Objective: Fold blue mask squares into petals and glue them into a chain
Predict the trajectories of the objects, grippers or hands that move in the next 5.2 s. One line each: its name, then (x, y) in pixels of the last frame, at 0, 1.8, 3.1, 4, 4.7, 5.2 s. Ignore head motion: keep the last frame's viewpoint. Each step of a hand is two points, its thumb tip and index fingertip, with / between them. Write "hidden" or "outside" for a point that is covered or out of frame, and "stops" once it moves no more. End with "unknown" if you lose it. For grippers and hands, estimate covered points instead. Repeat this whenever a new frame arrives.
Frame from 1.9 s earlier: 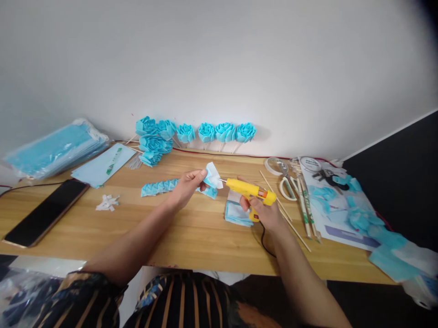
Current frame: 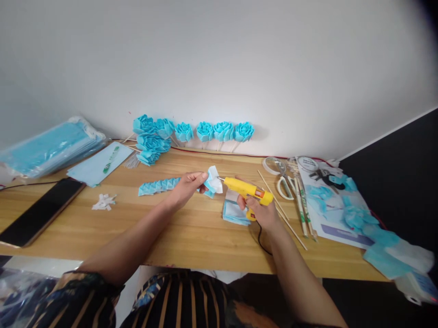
yellow hot glue gun: (251, 192) hidden (274, 200) stops
left hand: (208, 174)/(205, 189) (199, 163)/(201, 183) (213, 176)/(207, 187) (217, 183)/(215, 187) (214, 179)/(210, 184) (210, 174)/(208, 180)

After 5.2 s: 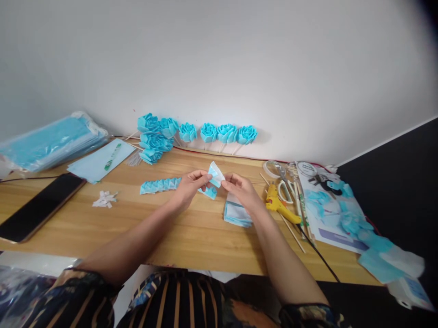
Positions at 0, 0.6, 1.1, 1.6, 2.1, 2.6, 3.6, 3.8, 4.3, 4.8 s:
folded blue mask square petal: (216, 174) (212, 171) (214, 173) (216, 174) (219, 176) (219, 179) stops
left hand: (213, 175)/(211, 181) (209, 171)/(206, 178) (213, 175)/(208, 183) (217, 179)/(211, 186) (218, 180)/(214, 186) (219, 186)/(213, 189) (221, 185)/(214, 187) (222, 186)/(214, 187) (218, 184)/(212, 186) (218, 181)/(212, 185)
right hand: (221, 181)/(221, 179) (225, 183)/(222, 170) (219, 185)/(217, 185) (221, 182)/(222, 181) (222, 181)/(227, 161) (223, 184)/(225, 159) stops

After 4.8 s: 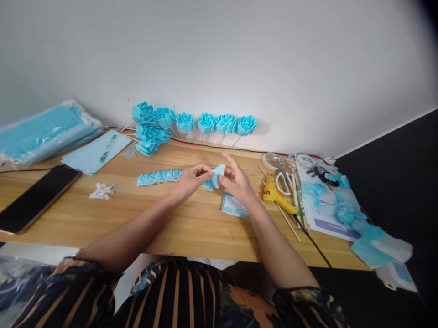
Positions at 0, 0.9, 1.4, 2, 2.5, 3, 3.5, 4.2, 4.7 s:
folded blue mask square petal: (218, 173) (215, 173) (216, 168) (215, 169) (211, 164) stops
left hand: (216, 173)/(211, 177) (212, 168)/(208, 175) (213, 168)/(209, 173) (216, 173)/(210, 174) (210, 167)/(205, 171) stops
right hand: (219, 176)/(222, 152) (222, 172)/(226, 148) (221, 171)/(227, 147) (222, 173)/(226, 147) (219, 173)/(224, 150) (221, 172)/(223, 151) (223, 173)/(217, 169) (217, 176)/(212, 177) (220, 174)/(218, 172)

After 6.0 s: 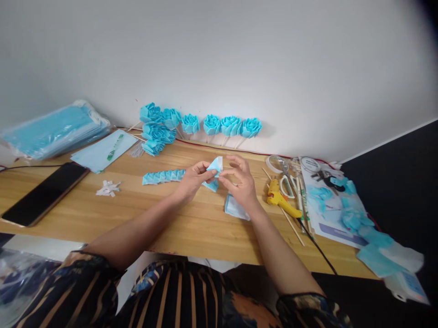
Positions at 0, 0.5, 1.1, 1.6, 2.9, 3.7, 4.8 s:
folded blue mask square petal: (216, 167) (217, 167) (218, 166) (219, 167) (217, 171) (222, 177) (220, 178)
left hand: (219, 171)/(214, 172) (219, 171)/(215, 171) (220, 171)/(215, 174) (220, 172)/(216, 175) (221, 176)/(215, 179) (223, 183)/(217, 185) (222, 182)/(217, 185)
right hand: (220, 176)/(219, 176) (223, 174)/(224, 172) (226, 173)/(227, 172) (225, 173)/(230, 166) (222, 177)/(224, 157) (227, 170)/(230, 153) (225, 176)/(227, 154)

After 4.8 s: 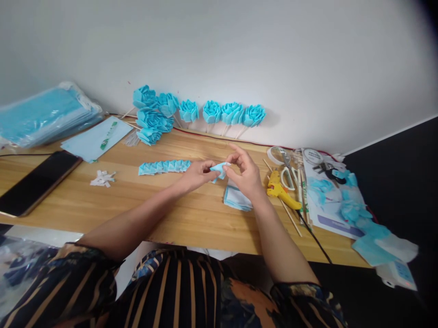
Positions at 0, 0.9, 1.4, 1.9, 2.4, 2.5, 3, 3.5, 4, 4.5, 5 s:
left hand: (221, 173)/(216, 176) (219, 167)/(210, 176) (217, 163)/(212, 172) (219, 163)/(213, 172) (217, 159)/(212, 169) (218, 160)/(212, 169) (220, 162)/(216, 171) (220, 166)/(215, 170) (223, 167)/(216, 170) (218, 165)/(213, 167) (219, 165)/(213, 170)
right hand: (225, 167)/(228, 144) (226, 167)/(226, 145) (230, 167)/(225, 150) (228, 169)/(220, 151) (226, 164)/(228, 144) (223, 167)/(225, 145) (224, 167)/(225, 145) (223, 167)/(223, 146) (223, 167)/(224, 145) (226, 166)/(225, 146) (235, 159)/(235, 141)

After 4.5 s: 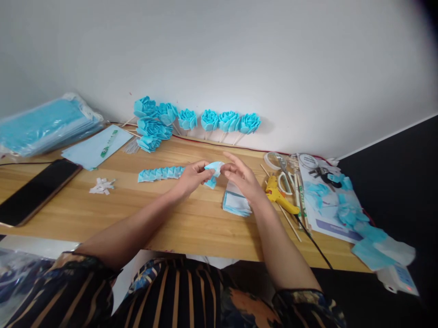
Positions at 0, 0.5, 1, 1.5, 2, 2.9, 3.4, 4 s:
right hand: (224, 172)/(222, 152) (232, 165)/(232, 148) (227, 170)/(225, 152) (228, 173)/(222, 153) (231, 169)/(229, 150) (252, 154)/(245, 175) (231, 165)/(231, 150) (221, 173)/(221, 153)

